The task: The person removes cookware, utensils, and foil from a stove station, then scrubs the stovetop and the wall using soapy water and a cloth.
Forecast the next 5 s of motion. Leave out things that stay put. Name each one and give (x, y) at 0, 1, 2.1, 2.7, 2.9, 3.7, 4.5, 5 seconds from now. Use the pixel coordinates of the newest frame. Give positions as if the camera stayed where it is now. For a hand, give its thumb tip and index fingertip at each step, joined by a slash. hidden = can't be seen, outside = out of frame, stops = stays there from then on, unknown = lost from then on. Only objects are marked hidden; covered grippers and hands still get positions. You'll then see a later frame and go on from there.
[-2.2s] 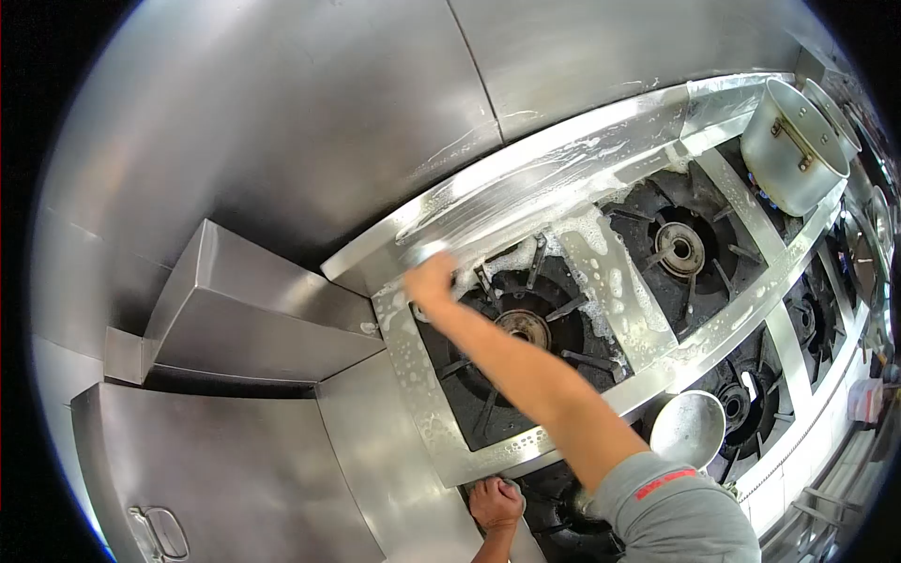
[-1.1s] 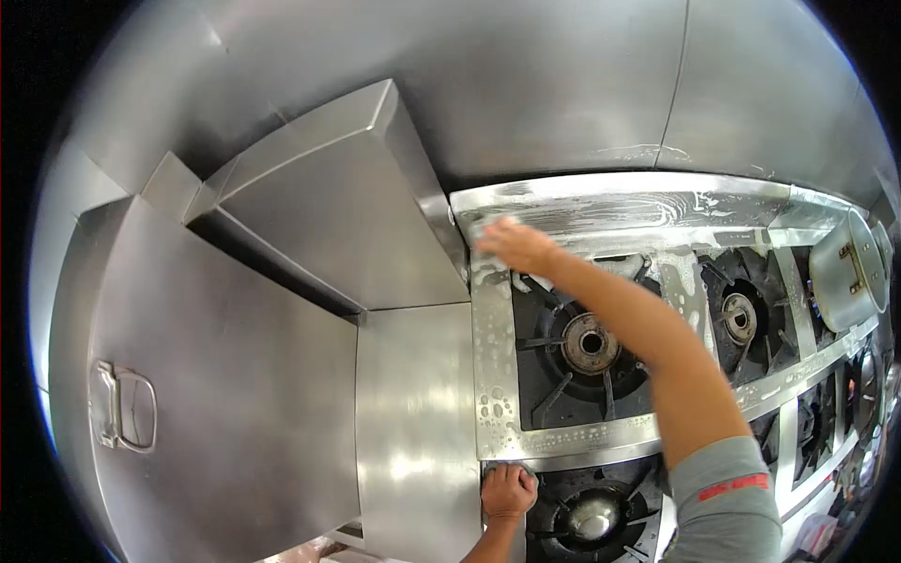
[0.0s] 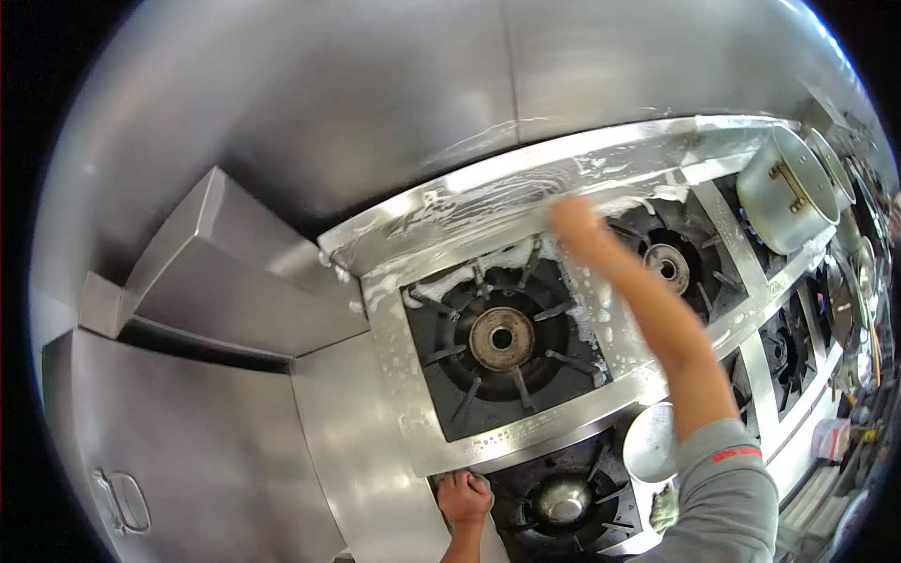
light blue scrubbing cloth: (560, 214) (652, 176) (661, 155) (660, 125) (648, 131) (663, 435) (531, 212) (429, 440)
green rag: (476, 484) (483, 486) (485, 484) (483, 486) (485, 484) (463, 484) (459, 487) (457, 491)
right hand: (555, 225)/(555, 215) (642, 189)/(644, 172) (641, 162)/(656, 162) (653, 144)/(659, 126) (635, 150)/(648, 131) (684, 453)/(667, 426) (535, 227)/(520, 209) (430, 472)/(421, 458)

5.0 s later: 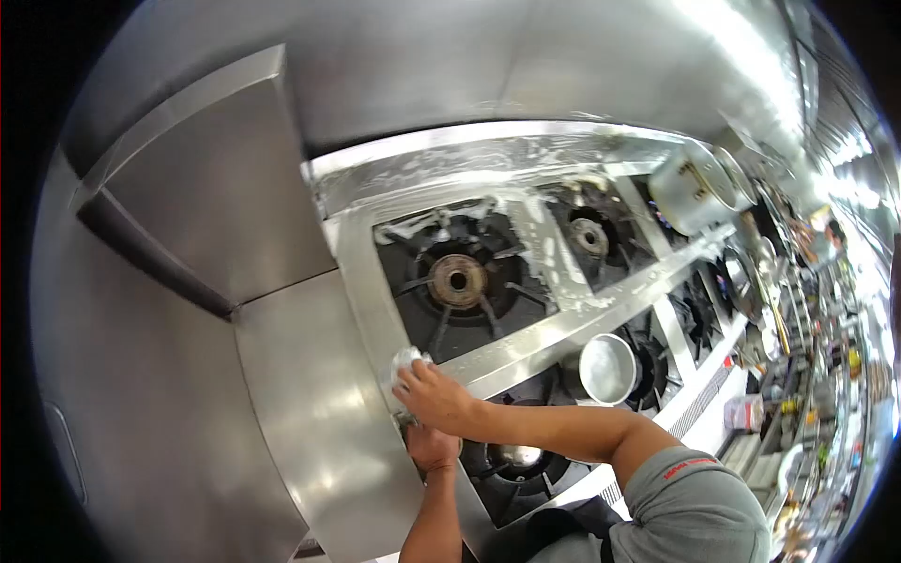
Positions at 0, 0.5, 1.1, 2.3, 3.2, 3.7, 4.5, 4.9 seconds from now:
light blue scrubbing cloth: (407, 366) (564, 316) (528, 215) (651, 224) (650, 210) (632, 181) (665, 264) (619, 371)
right hand: (410, 402)/(400, 388) (576, 337)/(561, 324) (541, 238)/(528, 225) (654, 239)/(647, 224) (650, 224)/(648, 217) (630, 186)/(630, 186) (665, 279)/(662, 272) (638, 387)/(621, 368)

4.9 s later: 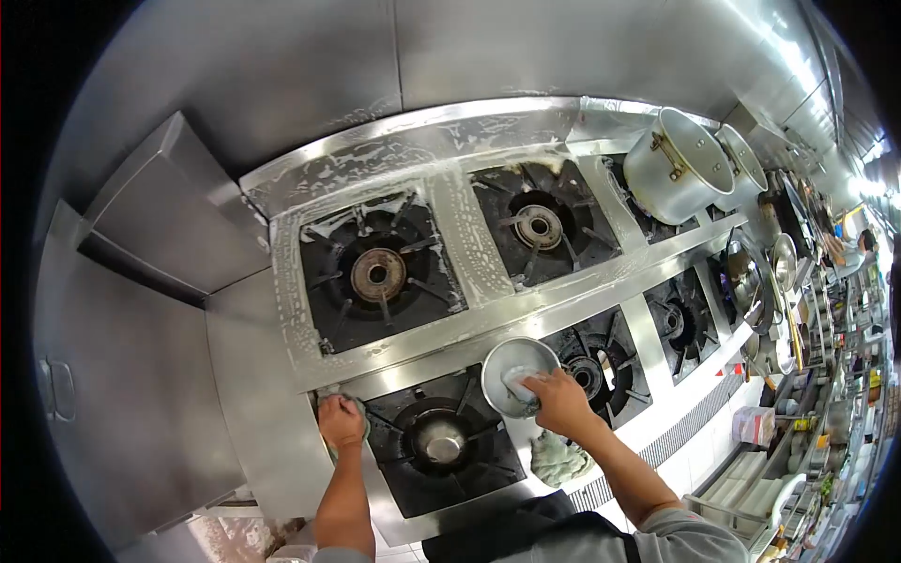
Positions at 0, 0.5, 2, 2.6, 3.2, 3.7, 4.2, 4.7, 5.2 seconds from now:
light blue scrubbing cloth: (522, 384) (522, 382) (495, 231) (484, 51) (464, 83) (467, 76) (442, 49) (441, 24) (491, 219)
small aluminum saucepan: (520, 377) (517, 381) (477, 239) stops
left hand: (343, 400)/(340, 400) (495, 407)/(474, 395) (378, 340)/(370, 335) (348, 400)/(342, 407) (346, 397)/(340, 405) (347, 396)/(342, 404) stops
right hand: (545, 406)/(524, 381) (536, 407)/(524, 374) (500, 248)/(497, 227) (471, 71)/(497, 53) (443, 108)/(460, 96) (448, 94)/(460, 78) (440, 68)/(453, 45) (424, 50)/(441, 24) (501, 223)/(489, 199)

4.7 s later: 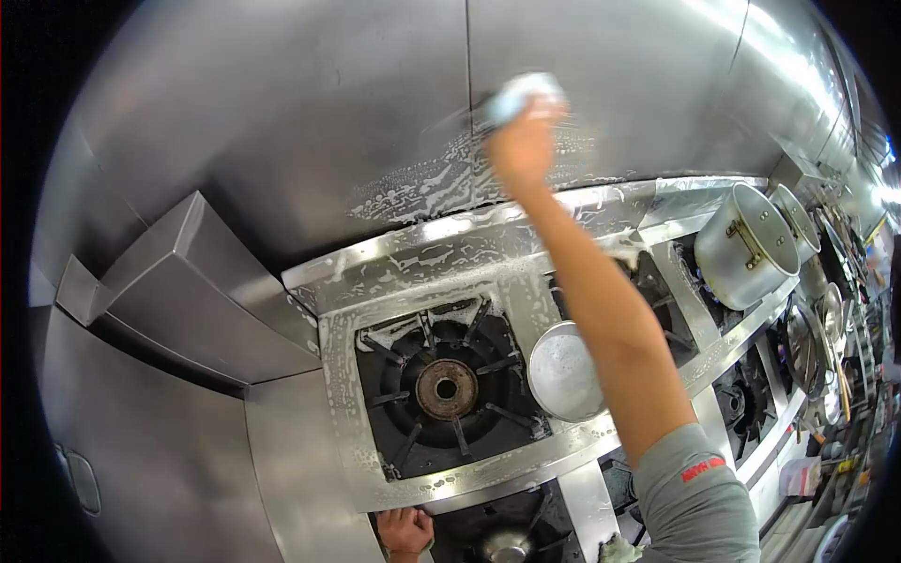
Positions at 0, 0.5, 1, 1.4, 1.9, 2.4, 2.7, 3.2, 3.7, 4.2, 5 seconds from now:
light blue scrubbing cloth: (524, 99) (594, 355) (575, 366) (568, 116) (706, 103) (711, 101) (623, 137) (596, 165) (599, 170) (579, 385) (608, 92)
green rag: (417, 525) (414, 535) (410, 551) hidden hidden hidden hidden hidden hidden (415, 533) (400, 532)
right hand: (505, 132)/(524, 99) (606, 361)/(591, 331) (581, 397)/(582, 361) (580, 171)/(569, 111) (692, 117)/(709, 108) (700, 116)/(718, 106) (617, 159)/(624, 136) (596, 184)/(603, 159) (585, 193)/(599, 180) (603, 399)/(579, 380) (616, 125)/(611, 88)

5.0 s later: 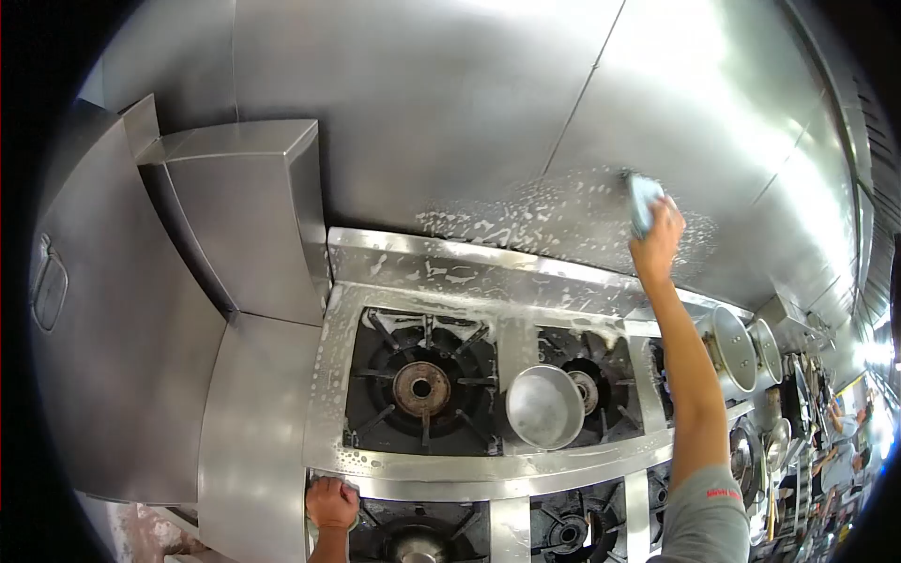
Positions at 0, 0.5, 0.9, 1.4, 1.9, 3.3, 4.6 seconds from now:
light blue scrubbing cloth: (645, 203) (604, 229) (444, 218) (500, 214) (562, 246) (529, 239) (646, 248)
right hand: (641, 228)/(648, 201) (612, 257)/(600, 235) (460, 244)/(447, 229) (524, 238)/(512, 221) (565, 250)/(556, 239) (540, 254)/(528, 242) (639, 255)/(652, 248)

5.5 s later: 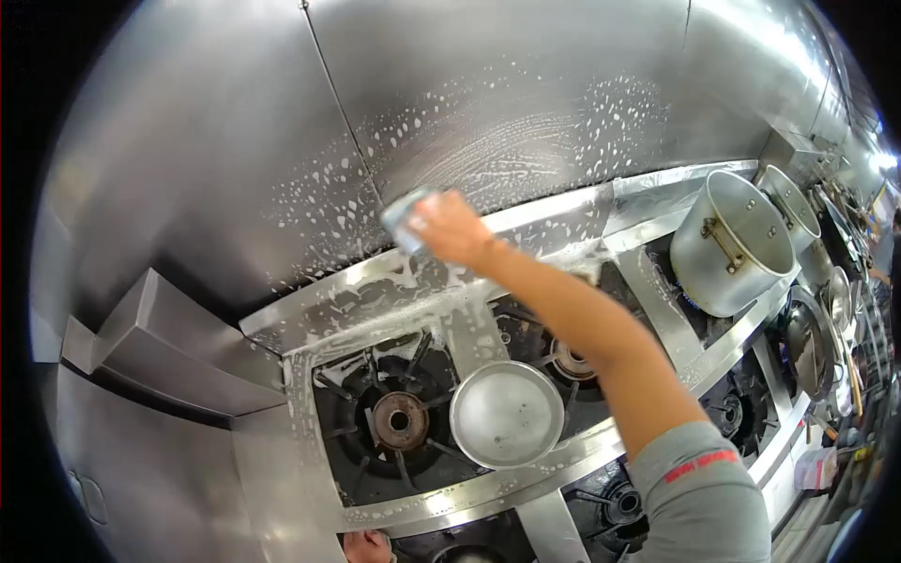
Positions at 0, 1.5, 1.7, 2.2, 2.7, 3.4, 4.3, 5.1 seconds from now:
light blue scrubbing cloth: (407, 220) (555, 180) (421, 227) (375, 228) (461, 172) (305, 262) (394, 145) hidden
right hand: (429, 225)/(418, 217) (528, 187)/(534, 193) (454, 223)/(459, 216) (360, 253)/(373, 249) (444, 208)/(446, 185) (330, 266)/(313, 249) (383, 169)/(387, 134) unknown

